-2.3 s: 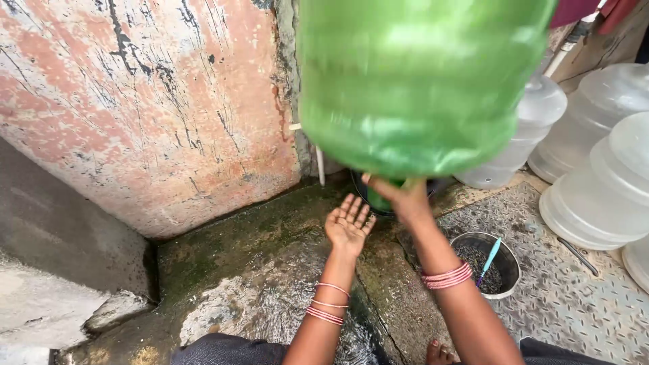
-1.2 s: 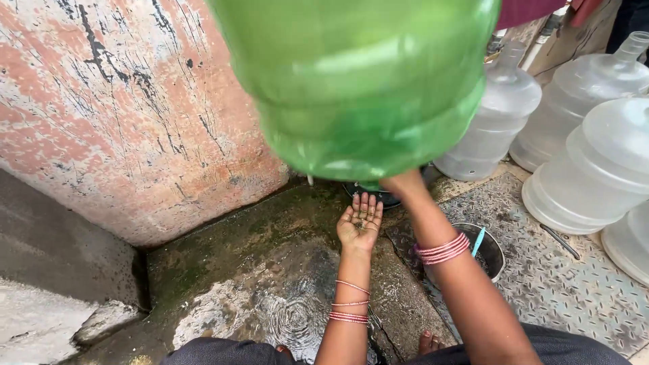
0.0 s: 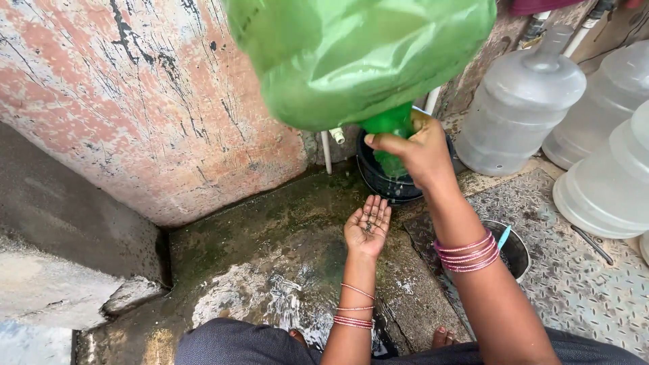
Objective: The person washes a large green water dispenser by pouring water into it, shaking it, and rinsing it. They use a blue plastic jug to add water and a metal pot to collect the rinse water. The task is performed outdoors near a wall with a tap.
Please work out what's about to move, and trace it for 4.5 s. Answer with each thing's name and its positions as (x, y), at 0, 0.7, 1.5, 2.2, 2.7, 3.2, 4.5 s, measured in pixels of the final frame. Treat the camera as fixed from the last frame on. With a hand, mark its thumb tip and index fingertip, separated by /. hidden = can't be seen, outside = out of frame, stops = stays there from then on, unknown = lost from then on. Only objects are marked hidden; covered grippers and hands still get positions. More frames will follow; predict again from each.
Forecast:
large green water bottle: (360, 51) (398, 78) (398, 110) (314, 175) (351, 218) (349, 225) (345, 204)
blue plastic jug: hidden hidden hidden (411, 131) (411, 131) (411, 131) (417, 151)
left hand: (361, 210)/(372, 198) (390, 216)/(393, 208) (480, 264)/(496, 242) (343, 232)/(368, 220) (345, 262)/(368, 261) (331, 216)/(287, 190) (357, 195)/(333, 169)
right hand: (375, 138)/(378, 121) (386, 203)/(394, 195) (415, 228)/(419, 198) (478, 229)/(479, 193) (356, 208)/(350, 175) (327, 185)/(337, 150) (389, 162)/(389, 151)

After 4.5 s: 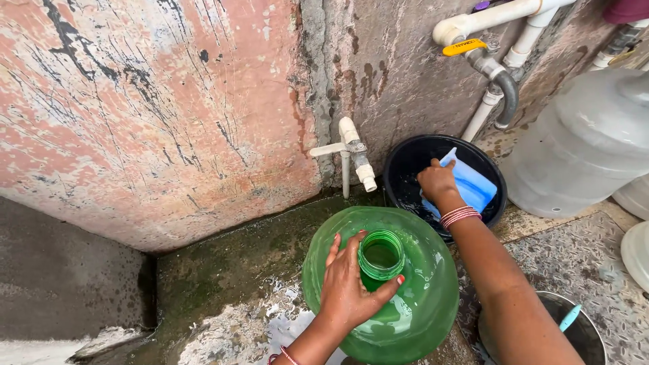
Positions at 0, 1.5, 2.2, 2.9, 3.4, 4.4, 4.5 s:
large green water bottle: (381, 289) (376, 301) (374, 307) (376, 305) (378, 307) (361, 306) (339, 340)
blue plastic jug: (463, 188) (475, 248) (451, 257) (441, 274) (484, 226) (442, 191) (442, 191)
left hand: (399, 278)/(366, 231) (401, 269)/(370, 214) (405, 284)/(365, 219) (373, 296)/(359, 235) (385, 296)/(360, 242) (285, 253)/(302, 256) (262, 268)/(280, 265)
right hand: (424, 195)/(425, 180) (457, 294)/(468, 251) (446, 313)/(457, 271) (456, 351)/(471, 314) (426, 306)/(441, 280) (329, 294)/(339, 256) (301, 292)/(304, 266)

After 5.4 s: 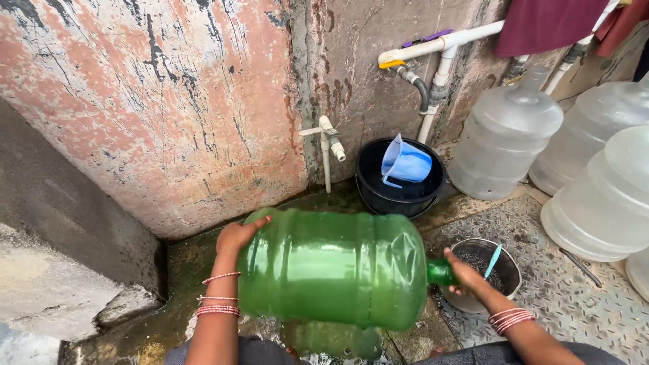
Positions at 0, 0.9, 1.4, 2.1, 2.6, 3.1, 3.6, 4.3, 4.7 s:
large green water bottle: (333, 269) (349, 281) (364, 192) (339, 180) (350, 263) (350, 179) (328, 271) (333, 249) (335, 196)
left hand: (266, 219)/(245, 232) (289, 232)/(253, 230) (267, 228)/(250, 194) (215, 218)/(215, 188) (293, 228)/(262, 236) (254, 238)/(229, 198) (268, 230)/(243, 237) (275, 229)/(248, 227) (241, 209)/(223, 193)
right hand: (450, 244)/(443, 268) (468, 242)/(468, 272) (516, 194)/(503, 193) (505, 202)/(480, 200) (462, 247)/(453, 273) (524, 196)/(507, 191) (451, 245)/(447, 272) (455, 251)/(443, 263) (481, 213)/(469, 212)

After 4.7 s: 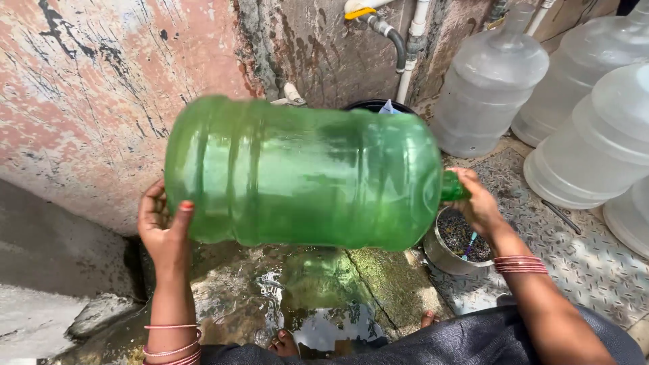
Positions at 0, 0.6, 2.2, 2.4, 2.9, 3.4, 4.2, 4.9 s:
large green water bottle: (304, 175) (330, 244) (356, 88) (320, 67) (255, 59) (276, 85) (328, 34) (335, 47)
left hand: (191, 206)/(171, 186) (257, 219)/(232, 229) (371, 76)/outside (330, 224)/(249, 194) (300, 189)/(286, 176) (321, 217)/(321, 202) (315, 231)/(334, 228) (331, 235)/(350, 232)
right hand: (464, 177)/(451, 177) (445, 206)/(442, 227) (361, 168)/(348, 161) (354, 162)/(337, 155) (303, 184)/(294, 181) (325, 211)/(326, 191) (312, 191)/(314, 177) (341, 191)/(338, 187)

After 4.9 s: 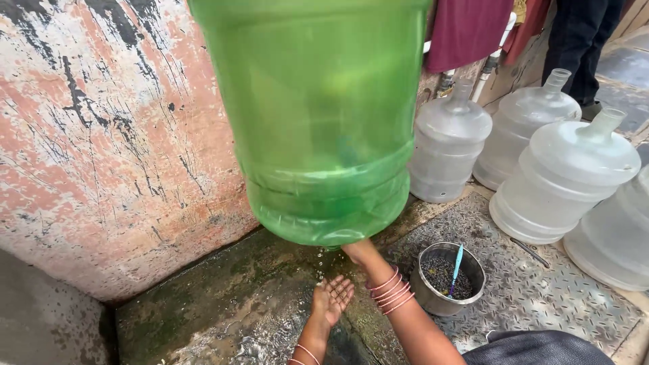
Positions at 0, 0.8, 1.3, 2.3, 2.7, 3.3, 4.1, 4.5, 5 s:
large green water bottle: (319, 112) (336, 155) (304, 162) (342, 223) (271, 210) (315, 188) (257, 213) (378, 196) (386, 167)
left hand: (323, 280)/(342, 276) (311, 280)/(332, 279) (307, 265)/(323, 265) (250, 247)/(263, 226) (207, 256)/(224, 232) (213, 247)/(239, 230) (204, 257)/(227, 229) (225, 239)/(242, 211) (272, 236)/(281, 206)
right hand: (331, 235)/(328, 231) (335, 270)/(332, 262) (330, 262)/(329, 252) (359, 288)/(361, 269) (359, 275)/(360, 255) (357, 279)/(362, 256) (357, 276)/(357, 256) (368, 278)/(375, 257) (363, 271)/(368, 250)

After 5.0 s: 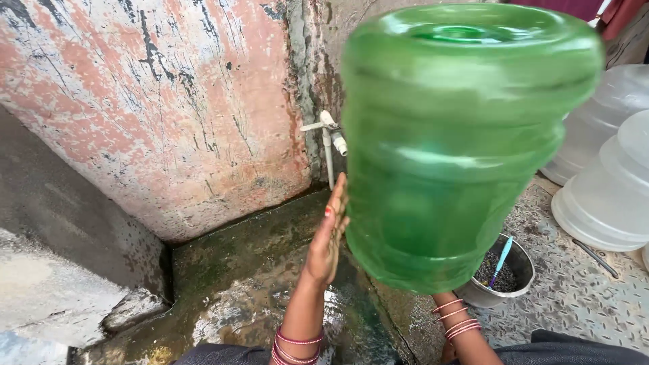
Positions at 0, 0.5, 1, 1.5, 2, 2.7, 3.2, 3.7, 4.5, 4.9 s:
large green water bottle: (446, 152) (359, 135) (423, 121) (321, 120) (283, 180) (334, 162) (420, 151) (400, 152) (455, 136) (316, 152)
left hand: (320, 208)/(331, 180) (291, 199)/(302, 177) (326, 215)/(349, 210) (354, 245)/(369, 245) (233, 236)/(258, 207) (275, 221)/(295, 200) (301, 216)/(305, 188) (328, 233)/(320, 191) (280, 213)/(301, 177) (273, 217)/(287, 190)
right hand: (403, 257)/(412, 237) (397, 241)/(402, 221) (397, 236)/(403, 219) (375, 244)/(381, 228) (399, 258)/(404, 237) (393, 279)/(392, 255) (393, 270)/(391, 255) (396, 258)/(398, 245) (403, 254)/(410, 236) (395, 248)/(402, 227)

